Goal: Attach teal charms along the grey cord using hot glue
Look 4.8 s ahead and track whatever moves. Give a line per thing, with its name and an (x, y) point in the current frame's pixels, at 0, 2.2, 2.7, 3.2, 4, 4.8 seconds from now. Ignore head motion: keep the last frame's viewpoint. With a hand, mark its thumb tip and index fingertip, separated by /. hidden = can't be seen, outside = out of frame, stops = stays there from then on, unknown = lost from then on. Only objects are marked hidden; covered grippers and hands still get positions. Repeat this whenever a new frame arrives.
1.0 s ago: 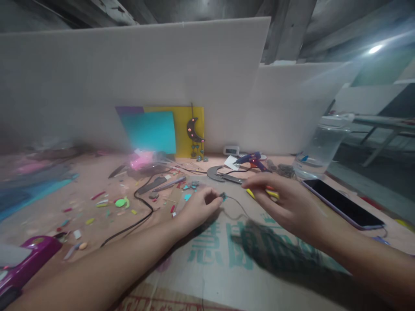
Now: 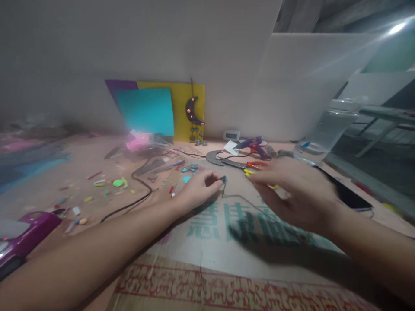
dark blue hot glue gun: (254, 145) (254, 145) (254, 145) (250, 144) (262, 137) hidden
grey cord: (239, 197) (293, 218) (295, 219) (289, 219) (295, 215) (301, 200)
left hand: (222, 183)/(220, 186) (220, 177)/(218, 180) (220, 177)/(219, 181) (221, 178)/(220, 181) (220, 177)/(219, 180) (217, 175)/(217, 179)

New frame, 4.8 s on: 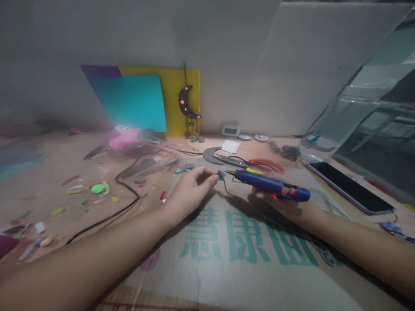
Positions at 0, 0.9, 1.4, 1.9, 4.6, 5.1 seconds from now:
dark blue hot glue gun: hidden (265, 181) (267, 170) hidden (263, 194) (262, 194)
grey cord: (324, 207) (320, 200) (322, 199) (322, 205) stops

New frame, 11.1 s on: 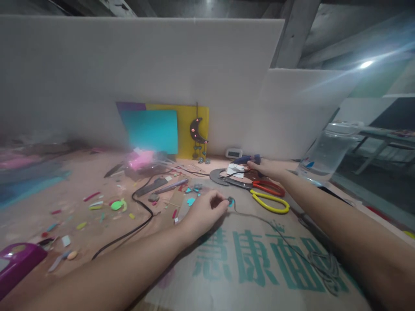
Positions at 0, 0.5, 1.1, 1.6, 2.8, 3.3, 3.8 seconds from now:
grey cord: (314, 257) (314, 257) (315, 254) (317, 227) stops
right hand: (247, 163)/(247, 167) (245, 159)/(247, 162) (258, 163)/(259, 155) (232, 209)/(232, 194) (234, 205)/(233, 215) (233, 203)/(235, 205) (232, 207)/(237, 208)

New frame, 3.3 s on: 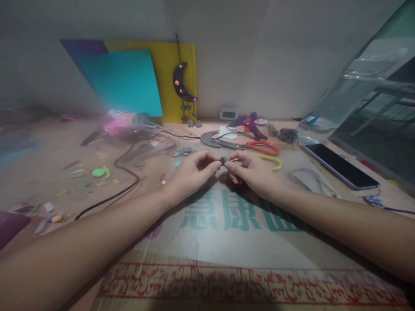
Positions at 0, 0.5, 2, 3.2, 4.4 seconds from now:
left hand: (222, 163)/(218, 167) (222, 164)/(222, 164) (222, 167)/(226, 161) (217, 159)/(215, 164) (216, 160)/(219, 160)

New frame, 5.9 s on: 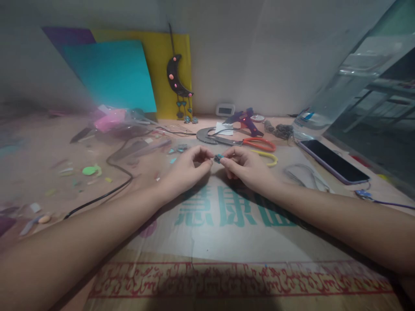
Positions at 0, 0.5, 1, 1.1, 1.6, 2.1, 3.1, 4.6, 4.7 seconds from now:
small teal charm: (218, 158) (217, 160) (222, 167) (222, 167) (224, 166) (220, 161) (222, 163) (218, 161) (218, 160)
left hand: (212, 160)/(213, 159) (215, 160)/(213, 163) (219, 170)/(221, 172) (219, 170)/(222, 171) (220, 168)/(219, 170) (217, 165)/(218, 165) (218, 163)/(221, 167) (214, 161)/(217, 165) (214, 161)/(217, 164)
right hand: (219, 159)/(223, 163) (219, 162)/(221, 160) (223, 160)/(224, 163) (222, 160)/(224, 163) (224, 155)/(224, 159) (220, 163)/(223, 168) (221, 157)/(218, 154) (222, 159)/(224, 170) (222, 160)/(224, 170)

